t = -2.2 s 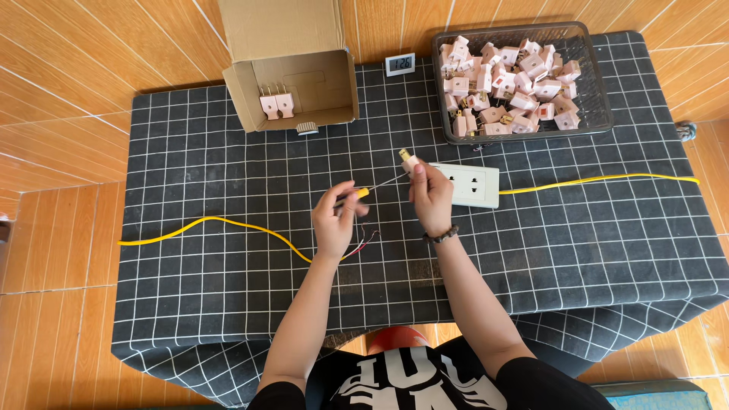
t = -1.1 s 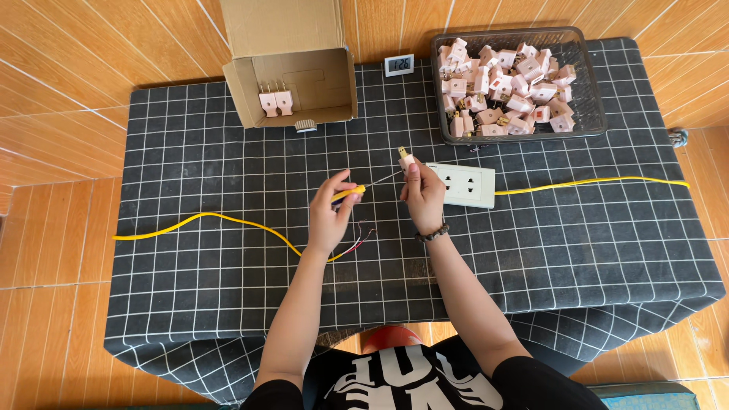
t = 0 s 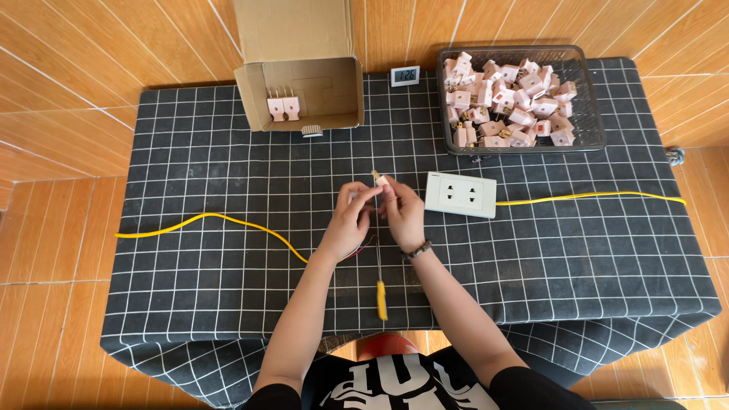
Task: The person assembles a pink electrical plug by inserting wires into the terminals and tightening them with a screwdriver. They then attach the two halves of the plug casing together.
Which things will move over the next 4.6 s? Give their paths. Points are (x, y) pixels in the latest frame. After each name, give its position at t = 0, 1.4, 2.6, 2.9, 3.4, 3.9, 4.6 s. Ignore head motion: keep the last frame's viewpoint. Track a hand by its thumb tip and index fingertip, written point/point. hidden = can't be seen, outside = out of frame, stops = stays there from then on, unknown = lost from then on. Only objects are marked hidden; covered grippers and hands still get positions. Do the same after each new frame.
yellow-handled screwdriver: (380, 285) (347, 166) (377, 187) (373, 187) (371, 185) (368, 185) (359, 191)
pink plug body: (382, 182) (402, 174) (418, 168) (415, 170) (415, 171) (414, 172) (404, 175)
left hand: (365, 213)/(382, 187) (330, 171)/(336, 166) (372, 199)/(372, 177) (368, 195)/(367, 186) (361, 188)/(365, 182) (356, 187)/(357, 168) (344, 178)/(345, 180)
right hand: (388, 186)/(384, 177) (416, 168)/(391, 165) (431, 170)/(408, 175) (427, 170)/(405, 178) (426, 170)/(405, 179) (426, 170)/(404, 179) (412, 173)/(396, 181)

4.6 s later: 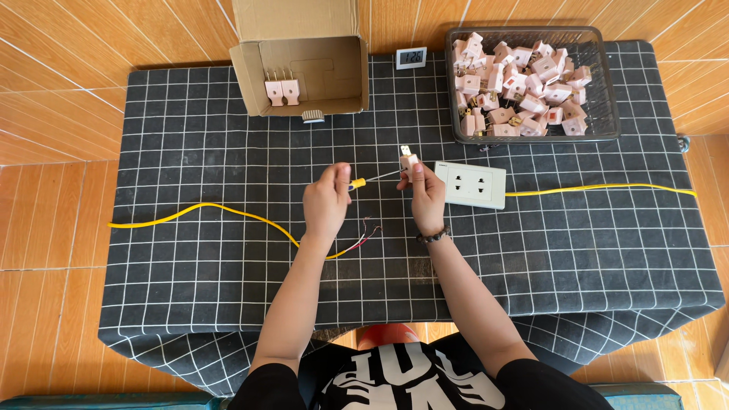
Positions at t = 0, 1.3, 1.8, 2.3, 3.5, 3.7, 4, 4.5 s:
yellow-handled screwdriver: (363, 182) (365, 176) (366, 177) (357, 176) (335, 166) (351, 175) (351, 174) (356, 181)
left hand: (349, 169)/(349, 171) (352, 170)/(357, 166) (349, 169)/(359, 173) (341, 163)/(344, 171) (322, 158)/(323, 167) (340, 164)/(338, 172) (340, 164)/(340, 173) (347, 168)/(345, 178)
right hand: (419, 164)/(402, 171) (421, 163)/(403, 173) (424, 162)/(404, 173) (413, 164)/(400, 168) (417, 158)/(402, 168) (429, 155)/(407, 155) (429, 155)/(406, 151) (423, 157)/(407, 160)

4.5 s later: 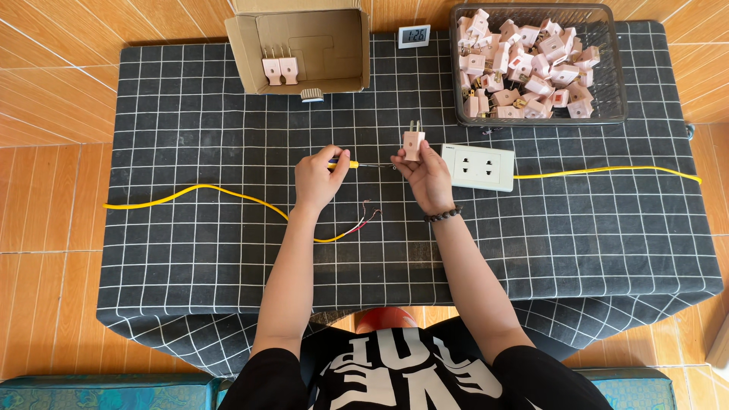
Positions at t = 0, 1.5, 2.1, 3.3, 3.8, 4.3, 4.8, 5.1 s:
yellow-handled screwdriver: (357, 165) (381, 144) (373, 147) (355, 157) stops
pink plug body: (412, 145) (384, 165) (404, 148) (390, 121) (390, 121) (397, 118) (381, 140) (383, 157)
left hand: (347, 152)/(345, 162) (384, 181)/(388, 161) (375, 185)/(374, 167) (351, 164)/(348, 153) (380, 161)/(382, 154) (395, 134)/(391, 121) (380, 154)/(381, 134) (381, 169)/(382, 153)
right hand: (425, 141)/(409, 144) (393, 159)/(376, 163) (417, 145)/(393, 143) (493, 325)/(486, 346) unknown

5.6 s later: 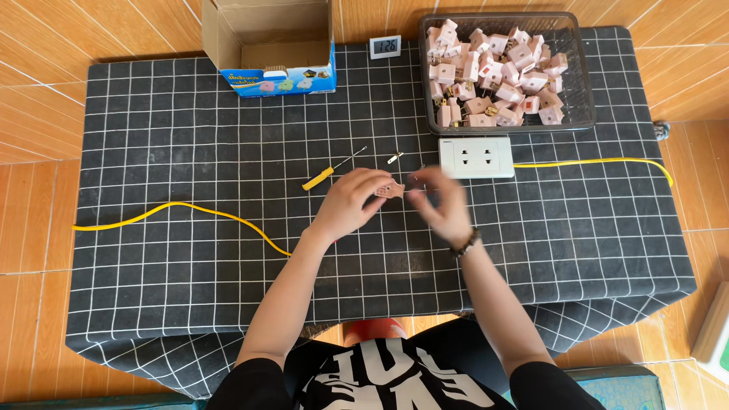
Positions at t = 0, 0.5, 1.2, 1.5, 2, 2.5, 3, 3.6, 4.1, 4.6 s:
pink plug body: (390, 190) (402, 192) (401, 191) (399, 190) (397, 192) (398, 191) (398, 189) (433, 165) (415, 179) (410, 192)
metal plug prong: (394, 158) (394, 158) (394, 158) (394, 158) (394, 158) (394, 158) (394, 158) (397, 151) (402, 167) (402, 185)
left hand: (382, 198)/(393, 182) (294, 96)/(288, 66) (274, 93)/(286, 91) (282, 92)/(289, 84) (299, 81)/(287, 64) (265, 26)/outside (304, 110)/(309, 96) (392, 157)/(395, 152) (389, 171)/(399, 168) (388, 185)/(394, 189)
right hand: (411, 191)/(413, 171) (401, 195)/(394, 192) (400, 194)/(393, 192) (398, 194)/(392, 191) (397, 195)/(392, 192) (398, 196)/(391, 190) (399, 192)/(392, 190) (446, 169)/(431, 157) (421, 183)/(410, 177) (411, 191)/(399, 184)

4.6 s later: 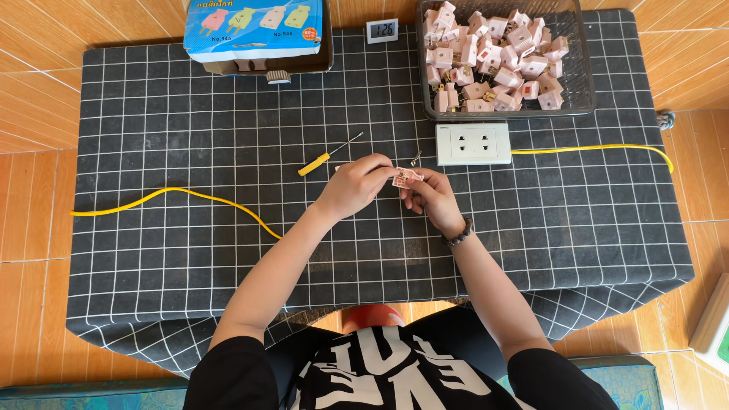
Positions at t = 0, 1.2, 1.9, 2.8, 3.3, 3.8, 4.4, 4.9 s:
pink plug body: (407, 179) (448, 161) (410, 168) (383, 171) (384, 174) (383, 172) (396, 161) (406, 154)
metal plug prong: (399, 171) (439, 149) (399, 158) (368, 161) (368, 165) (366, 165) (382, 150) (393, 143)
metal plug prong: (415, 159) (414, 165) (358, 168) (361, 171) (365, 175) (365, 173) (379, 159) (388, 150)
left hand: (385, 172)/(391, 176) (404, 177)/(411, 158) (355, 171)/(356, 166) (355, 171)/(362, 166) (358, 173)/(365, 172) (349, 167)/(351, 165) (314, 151)/(319, 143) (335, 169)/(332, 157)
right hand: (408, 179)/(397, 172) (450, 153)/(440, 159) (411, 159)/(402, 165) (378, 177)/(372, 165) (378, 180)/(370, 167) (378, 176)/(372, 166) (392, 163)/(388, 156) (402, 157)/(397, 148)

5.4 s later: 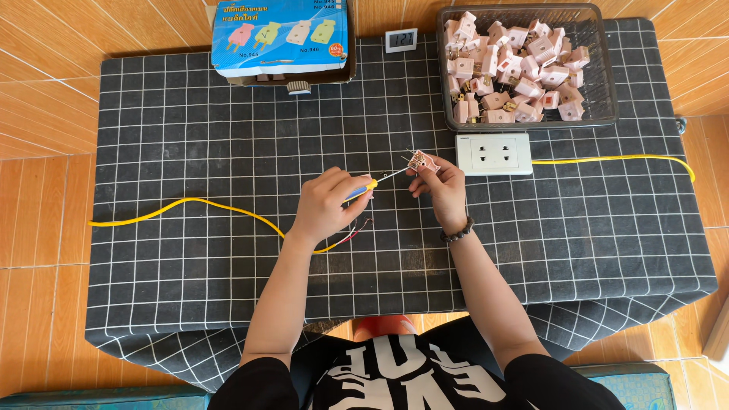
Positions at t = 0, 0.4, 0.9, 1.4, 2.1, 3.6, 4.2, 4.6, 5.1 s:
yellow-handled screwdriver: (376, 182) (382, 185) (395, 194) (392, 182) (385, 179) (390, 182) (386, 184) (383, 180) (359, 172)
left hand: (369, 191)/(371, 184) (375, 196)/(379, 188) (401, 204)/(398, 191) (395, 190)/(387, 186) (383, 182)/(378, 171) (377, 192)/(389, 192) (386, 192)/(380, 183) (382, 187)/(376, 178) (344, 163)/(348, 175)

